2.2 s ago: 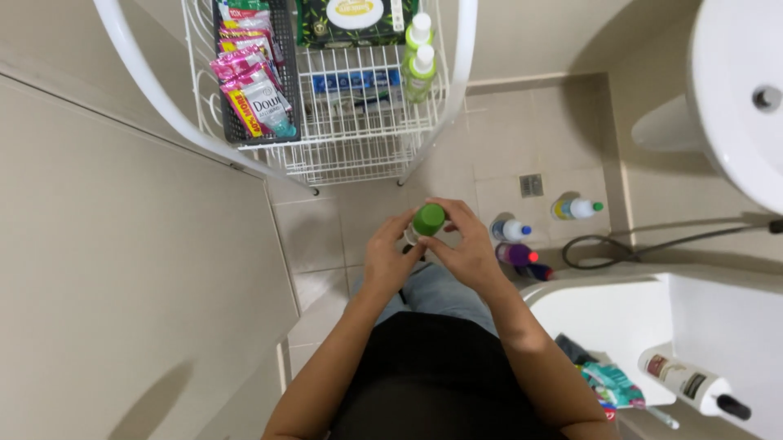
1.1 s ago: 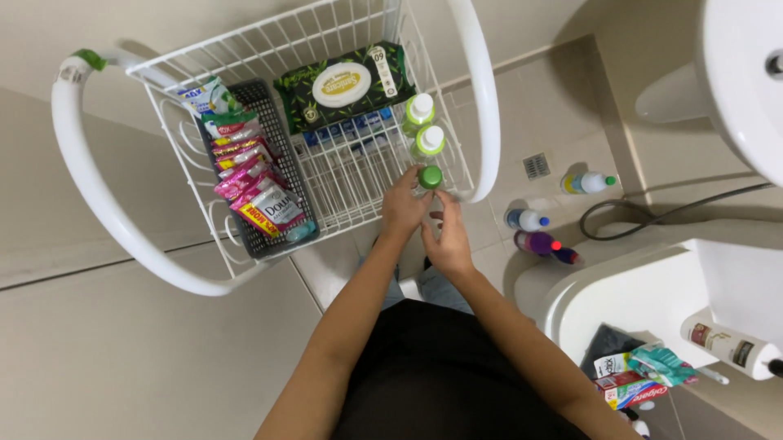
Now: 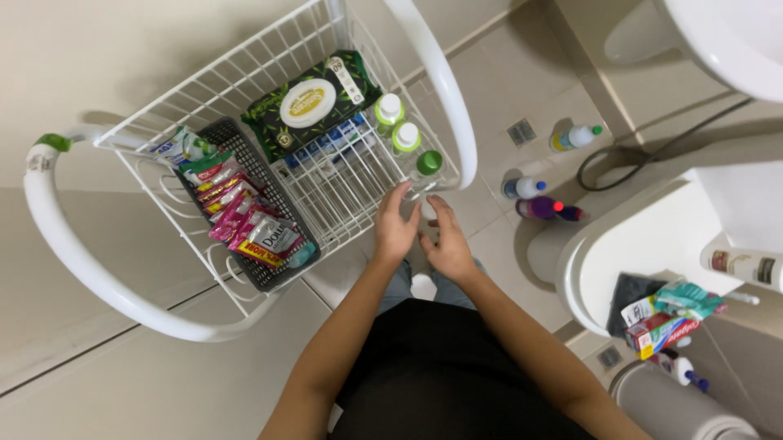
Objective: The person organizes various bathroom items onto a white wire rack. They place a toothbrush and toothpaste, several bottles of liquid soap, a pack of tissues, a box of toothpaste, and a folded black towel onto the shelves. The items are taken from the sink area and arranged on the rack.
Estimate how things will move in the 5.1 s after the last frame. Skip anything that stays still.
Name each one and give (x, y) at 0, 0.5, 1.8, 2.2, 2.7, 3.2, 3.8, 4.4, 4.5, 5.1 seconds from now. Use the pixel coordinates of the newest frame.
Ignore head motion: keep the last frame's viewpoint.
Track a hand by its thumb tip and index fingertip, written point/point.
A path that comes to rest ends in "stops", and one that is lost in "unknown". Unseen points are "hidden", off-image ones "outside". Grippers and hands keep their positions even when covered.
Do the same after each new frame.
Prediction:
teal and pink liner pack: (688, 299) (688, 299) (688, 299) (688, 299) (729, 300) (633, 276) (463, 318) (345, 295) (334, 282) (310, 203)
left hand: (421, 206)/(411, 183) (493, 278)/(505, 263) (711, 397)/(717, 392) (746, 369)/(749, 362) (706, 349)/(706, 340) (710, 325)/(678, 306) (480, 374)/(473, 369) (332, 343)/(331, 341) (317, 330)/(316, 329) (269, 265)/(268, 263)
right hand: (422, 236)/(428, 196) (500, 274)/(501, 257) (738, 414)/(747, 408) (732, 343)/(736, 354) (757, 319)/(764, 328) (707, 328)/(710, 331) (498, 397)/(516, 362) (342, 359)/(354, 320) (330, 344)/(345, 302) (304, 260)/(300, 237)

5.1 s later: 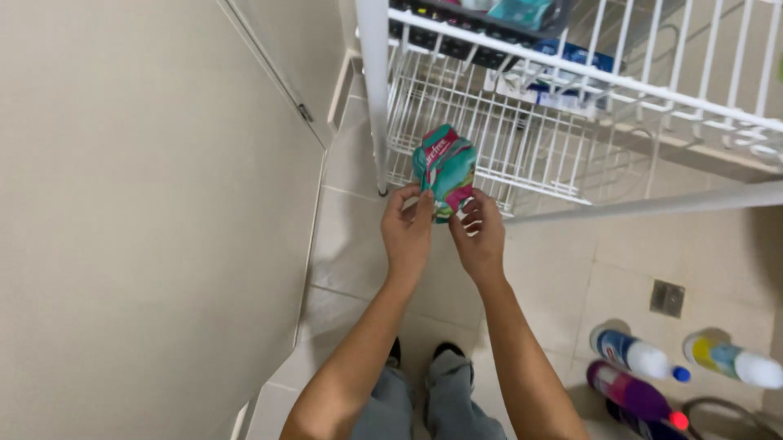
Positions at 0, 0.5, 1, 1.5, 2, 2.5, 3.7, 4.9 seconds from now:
teal and pink liner pack: (445, 170) (446, 78) (443, 82) (355, 177) stops
Colgate toothpaste box: hidden hidden hidden hidden hidden hidden outside (522, 405)
left hand: (430, 195)/(427, 193) (446, 114)/(428, 97) (460, 147)/(432, 108) (455, 229)/(437, 198) (512, 421)/(506, 386) outside outside outside/(555, 435)
right hand: (452, 218)/(469, 192) (452, 134)/(462, 113) (443, 127)/(453, 114) (455, 229)/(460, 206) (496, 399)/(491, 384) outside outside outside

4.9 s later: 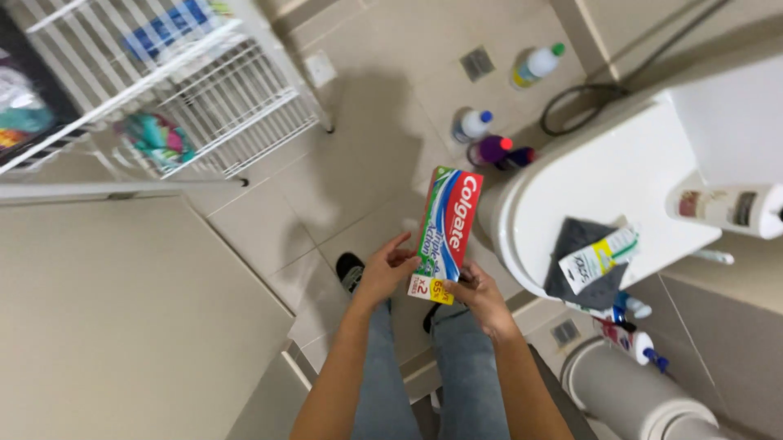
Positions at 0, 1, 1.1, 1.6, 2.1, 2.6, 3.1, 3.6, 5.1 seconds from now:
Colgate toothpaste box: (447, 235) (190, 167) (180, 153) (145, 81) (159, 33) (158, 27) outside outside (203, 1)
left hand: (422, 263)/(410, 236) (260, 222)/(245, 200) (254, 207)/(237, 186) (220, 137)/(203, 118) (186, 48)/(185, 30) outside outside outside outside
right hand: (440, 285)/(448, 258) (278, 209)/(283, 186) (270, 194)/(274, 170) (228, 127)/(230, 107) (200, 68)/(218, 66) (195, 30)/(206, 42) (209, 8)/(220, 15) (209, 22)/outside (245, 21)/outside

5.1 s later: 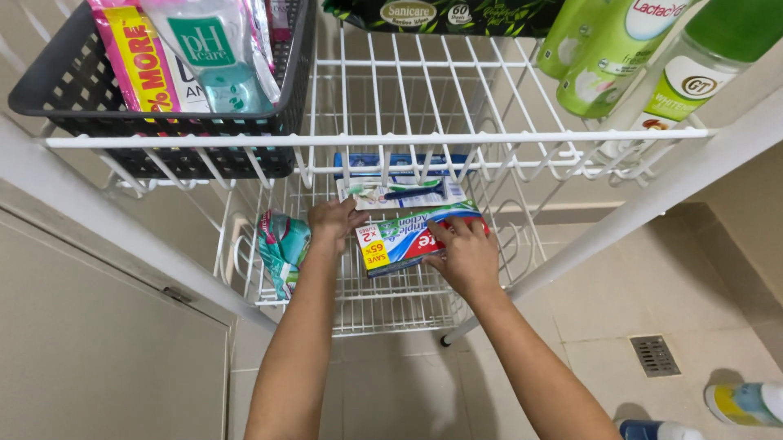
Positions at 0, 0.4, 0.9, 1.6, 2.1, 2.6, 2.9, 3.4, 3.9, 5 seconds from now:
Colgate toothpaste box: (420, 238) (421, 236) (430, 223) (429, 215) (425, 210) (306, 256) stops
white toothbrush blister pack: (401, 192) (398, 190) (414, 191) (416, 177) stops
left hand: (349, 200)/(338, 204) (343, 199)/(334, 202) (352, 197)/(346, 201) (392, 227)/(366, 223) (406, 244)/(374, 225) (418, 295)/(395, 265) (470, 417)/(451, 361) outside outside outside
right hand: (430, 261)/(431, 226) (429, 258)/(433, 223) (437, 245)/(447, 232) (412, 262)/(422, 232) (418, 260)/(431, 226) (422, 305)/(420, 266) (474, 423)/(455, 368) outside outside outside

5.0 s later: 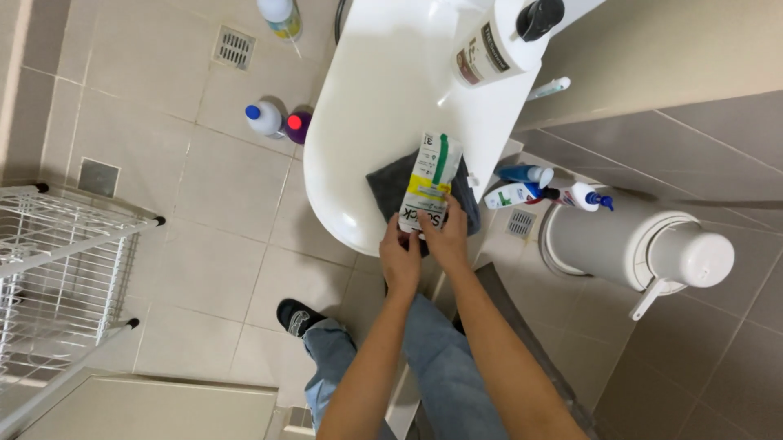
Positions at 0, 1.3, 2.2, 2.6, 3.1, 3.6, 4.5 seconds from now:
Schick razor pack: (429, 183) (278, 248) outside outside outside outside outside
left hand: (414, 233)/(396, 215) (236, 317)/(245, 309) outside outside outside outside outside
right hand: (418, 212)/(445, 196) (288, 239)/(297, 225) outside outside outside outside outside

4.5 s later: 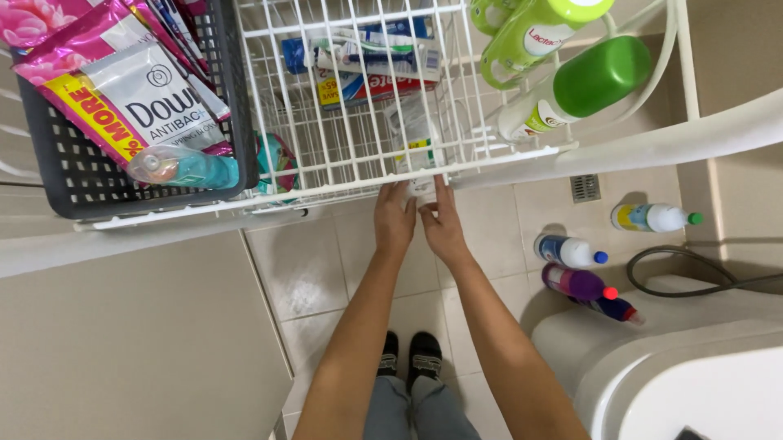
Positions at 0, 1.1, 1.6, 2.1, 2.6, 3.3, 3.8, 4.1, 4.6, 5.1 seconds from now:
Schick razor pack: (416, 147) (420, 149) (438, 128) stops
folded black towel: (691, 434) (691, 434) (691, 434) (691, 434) (691, 434) (669, 400) (679, 420) (714, 426) (647, 401) (596, 360)
left hand: (412, 201)/(409, 180) (413, 208)/(414, 187) (430, 248)/(423, 222) (487, 381)/(480, 354) outside/(631, 405) outside/(700, 435) outside outside outside (532, 414)/(516, 380)
right hand: (427, 210)/(438, 172) (427, 217)/(426, 183) (434, 261)/(438, 236) (503, 382)/(515, 355) outside outside outside outside outside outside

